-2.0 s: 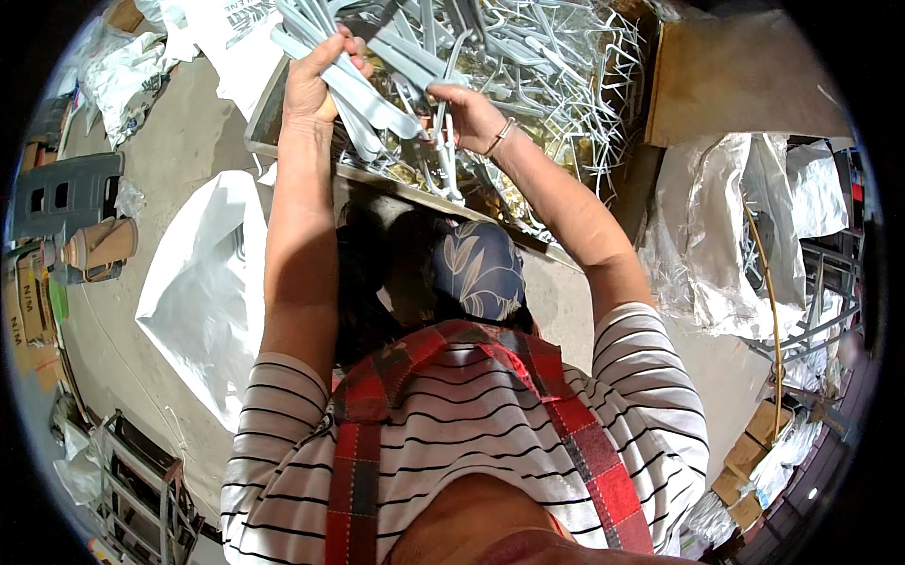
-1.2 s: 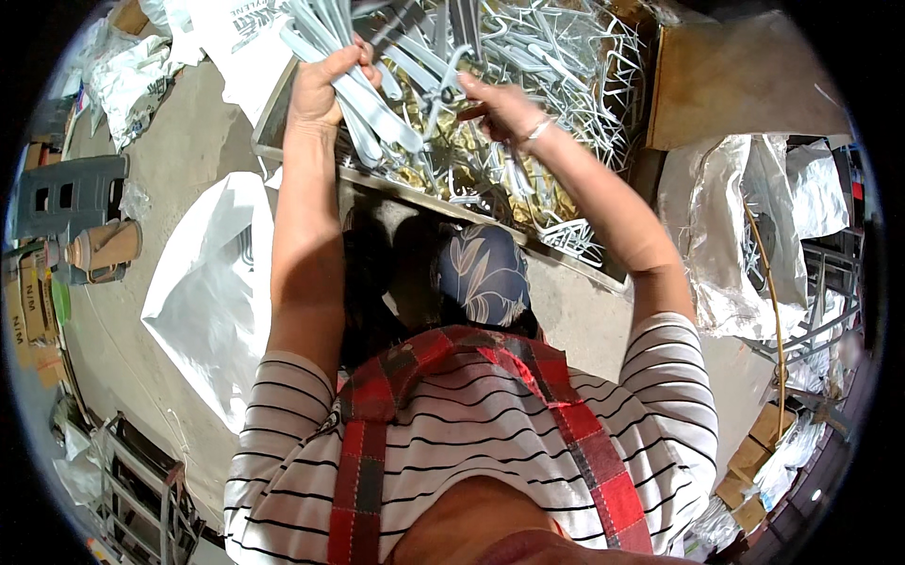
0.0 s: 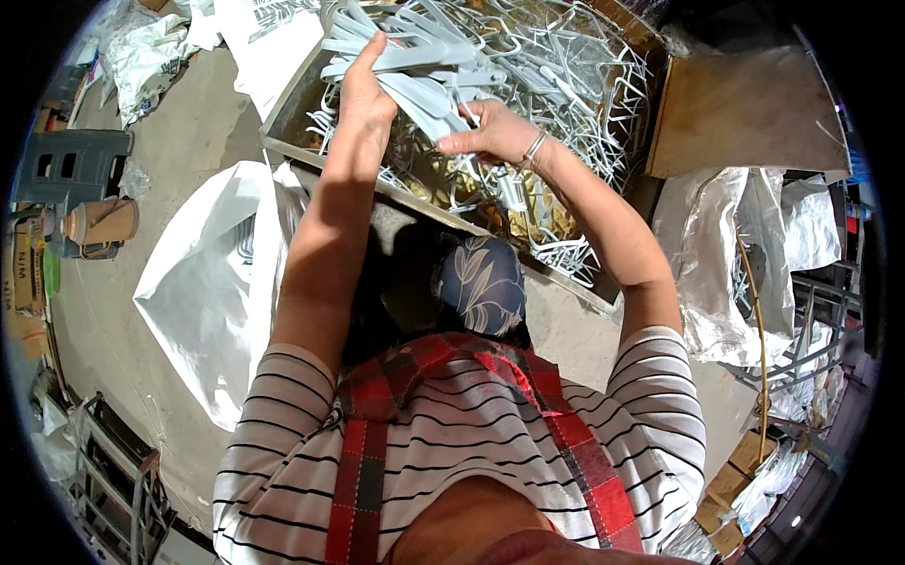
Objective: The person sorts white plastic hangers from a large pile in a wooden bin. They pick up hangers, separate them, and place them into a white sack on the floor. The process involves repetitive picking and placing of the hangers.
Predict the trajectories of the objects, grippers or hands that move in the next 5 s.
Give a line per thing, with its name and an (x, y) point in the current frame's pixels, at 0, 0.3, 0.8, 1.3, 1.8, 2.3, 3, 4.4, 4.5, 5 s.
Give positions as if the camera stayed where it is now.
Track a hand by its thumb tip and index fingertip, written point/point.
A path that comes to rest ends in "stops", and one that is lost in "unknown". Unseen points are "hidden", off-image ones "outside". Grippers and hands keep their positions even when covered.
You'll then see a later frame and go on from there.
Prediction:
bunch of white plastic hangers: (407, 71) (444, 94) (413, 65) (510, 102) (445, 88) (456, 134) (430, 123) (375, 110) (355, 60) (211, 318)
white woven sack: (215, 282) (215, 282) (215, 282) (215, 282) (215, 282) (215, 282) (215, 282) (215, 282) (215, 282) (229, 301)
left hand: (382, 37)/(393, 34) (426, 46)/(437, 45) (450, 62)/(429, 44) (512, 158)/(512, 130) (479, 105)/(479, 101) (445, 73)/(464, 75) (353, 60)/(399, 54) (283, 146)/(319, 90) (219, 238)/(200, 191) (227, 399)/(218, 405)
right hand: (442, 151)/(448, 141) (519, 150)/(520, 135) (772, 234)/(779, 222) (580, 83)/(550, 88) (590, 112)/(586, 104) (488, 225)/(480, 195) (525, 61)/(481, 92) (422, 102)/(425, 92) (401, 74)/(403, 65) (196, 269)/(175, 283)

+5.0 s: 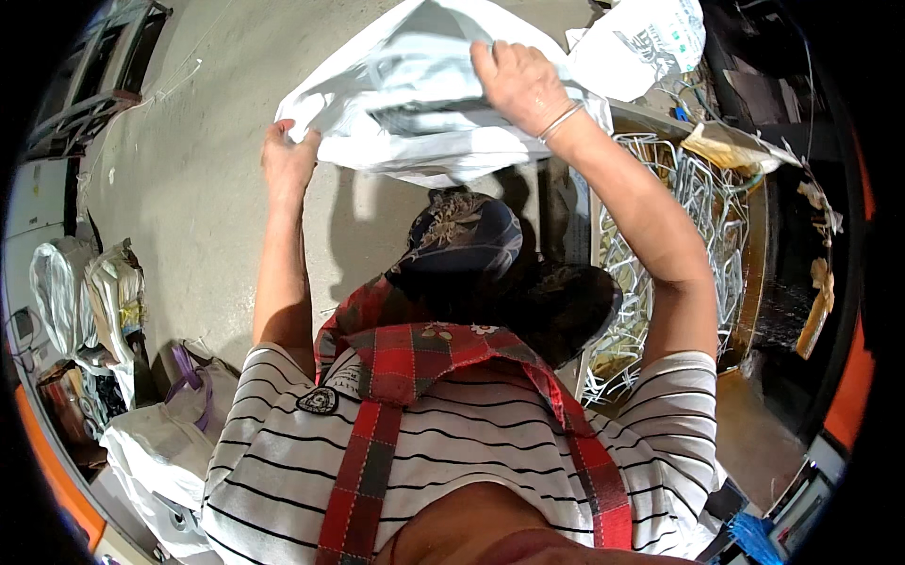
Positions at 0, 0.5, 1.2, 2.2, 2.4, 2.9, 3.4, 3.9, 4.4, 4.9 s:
bunch of white plastic hangers: (445, 92) (438, 118) (432, 126) (413, 124) (418, 128) (408, 134) (398, 140) (436, 128) stops
white woven sack: (431, 102) (489, 100) (455, 120) stops
left hand: (319, 134)/(296, 126) (391, 120)/(376, 74) (426, 91)/(429, 95) (417, 132)/(411, 127) (410, 133)/(409, 123) (422, 146)/(419, 142) (442, 120)/(438, 119) (463, 134)/(461, 131) (697, 157)/(687, 138) (643, 200)/(645, 195)
right hand: (506, 68)/(490, 46) (461, 99)/(468, 99) (417, 121)/(435, 107) (470, 130)/(472, 125) (492, 150)/(494, 144) (454, 153)/(456, 149) (598, 155)/(592, 152) (603, 195)/(611, 201) (651, 233)/(652, 228) (637, 140)/(633, 134)

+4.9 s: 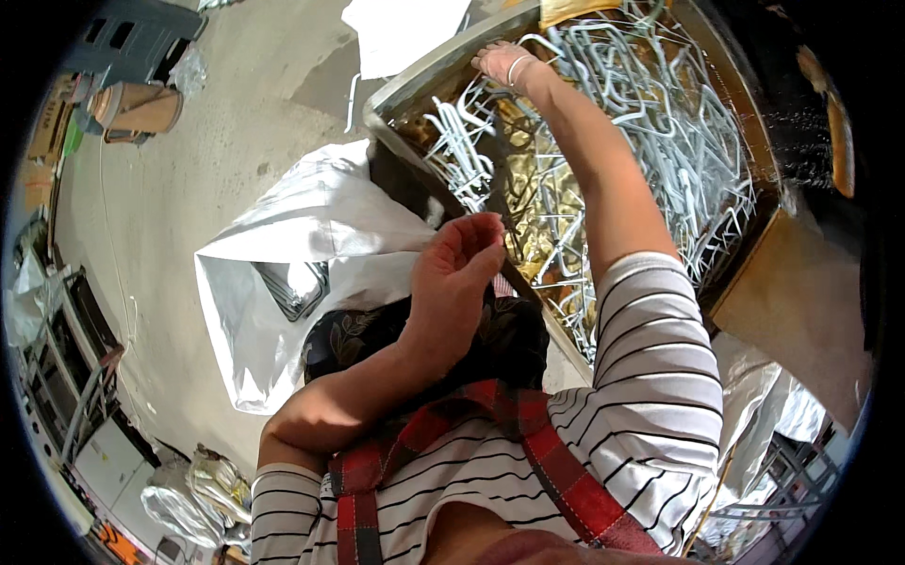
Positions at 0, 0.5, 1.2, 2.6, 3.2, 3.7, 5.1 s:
bunch of white plastic hangers: hidden hidden hidden (593, 175) (505, 129) (565, 220) (594, 243)
left hand: (492, 247)/(496, 226) (489, 246)/(500, 231) (490, 189)/(491, 190) (552, 137)/(550, 139) (568, 153)/(559, 143) (616, 211)/(626, 196) (628, 236)/(629, 235)
right hand: (489, 68)/(480, 65) (560, 114)/(552, 108) (520, 172)/(526, 147) (553, 248)/(578, 205) (692, 292)/(703, 282) (660, 251)/(662, 236) (729, 290)/(705, 298)

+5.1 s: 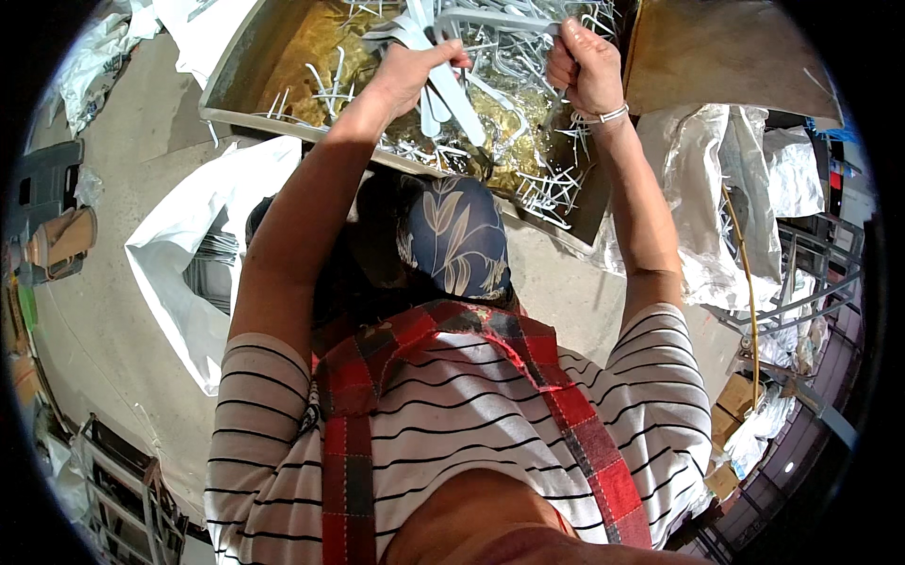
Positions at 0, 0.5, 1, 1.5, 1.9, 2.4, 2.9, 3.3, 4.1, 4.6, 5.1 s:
bunch of white plastic hangers: (431, 68) (412, 57) (280, 49) (296, 46) (394, 65) (381, 61) (383, 56) (322, 46) (355, 47) (275, 53) (291, 55)
left hand: (455, 43)/(460, 46) outside/(407, 11) outside/(326, 1) (383, 13)/(368, 26) (438, 38)/(451, 41) (407, 23)/(414, 35) outside/(355, 6) (388, 24)/(385, 25) (372, 14)/(387, 15) (276, 16)/(288, 11) (346, 23)/(345, 26)
right hand: (577, 23)/(561, 45) (450, 102)/(447, 99) (538, 111)/(553, 98) (589, 82)/(596, 71) (532, 30)/(535, 34) (513, 59)/(521, 44) (496, 87)/(492, 91) (513, 51)/(523, 38) outside (463, 73)/(443, 55) (400, 53)/(416, 46)

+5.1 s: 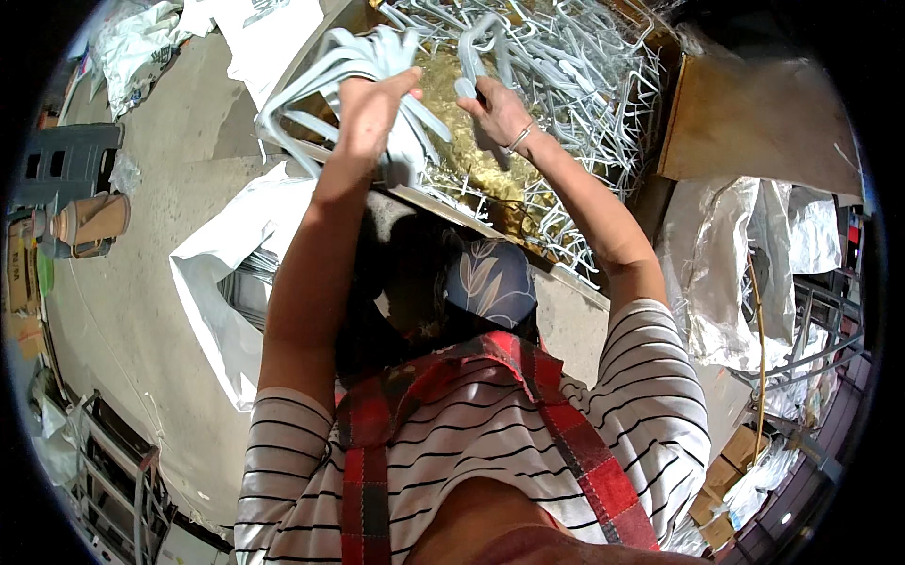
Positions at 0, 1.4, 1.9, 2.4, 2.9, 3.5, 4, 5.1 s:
bunch of white plastic hangers: (356, 96) (411, 100) (386, 94) (382, 101) (405, 107) (386, 93) (388, 91) (444, 112)
left hand: (413, 72)/(412, 74) (453, 66)/(450, 60) (380, 29)/(394, 33) (415, 46)/(408, 55) (451, 53)/(437, 56) (361, 42)/(371, 45) (445, 66)/(429, 79) (349, 37)/(436, 52)
right hand: (460, 105)/(475, 99) (514, 74)/(527, 29) (483, 168)/(485, 154) (549, 151)/(557, 151) (566, 141)/(572, 139) (475, 158)/(478, 151) (559, 157)/(565, 80) (509, 210)/(494, 173)

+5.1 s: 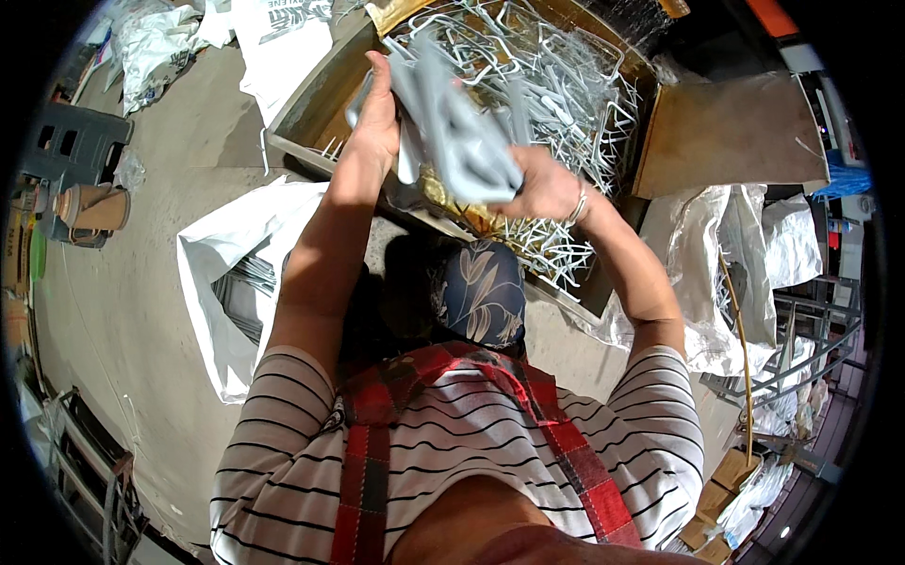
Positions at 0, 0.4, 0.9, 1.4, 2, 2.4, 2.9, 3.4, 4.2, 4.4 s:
bunch of white plastic hangers: (445, 120) (427, 134) (387, 146) (291, 93) (185, 311) (232, 270) (253, 304) (197, 290) hidden hidden
white woven sack: (240, 280) (240, 280) (240, 280) (240, 280) (224, 271) (218, 269) (225, 256) (222, 272) (205, 273) (211, 280)
left hand: (370, 55)/(438, 75) (406, 63)/(421, 64) (304, 99)/(366, 76) (180, 334)/(132, 347) (157, 368)/(171, 364) (169, 369)/(182, 356) (180, 363)/(189, 353) (169, 366)/(183, 359) (145, 396)/(154, 389) (128, 411)/(130, 416)
right hand: (498, 208)/(485, 176) (492, 231)/(474, 178) (423, 128)/(415, 121) (350, 38)/(351, 18) (192, 265)/(173, 270) (222, 247)/(224, 246) (243, 273)/(251, 258) (239, 264)/(220, 254) (201, 176)/(200, 152) (297, 128)/(300, 101)

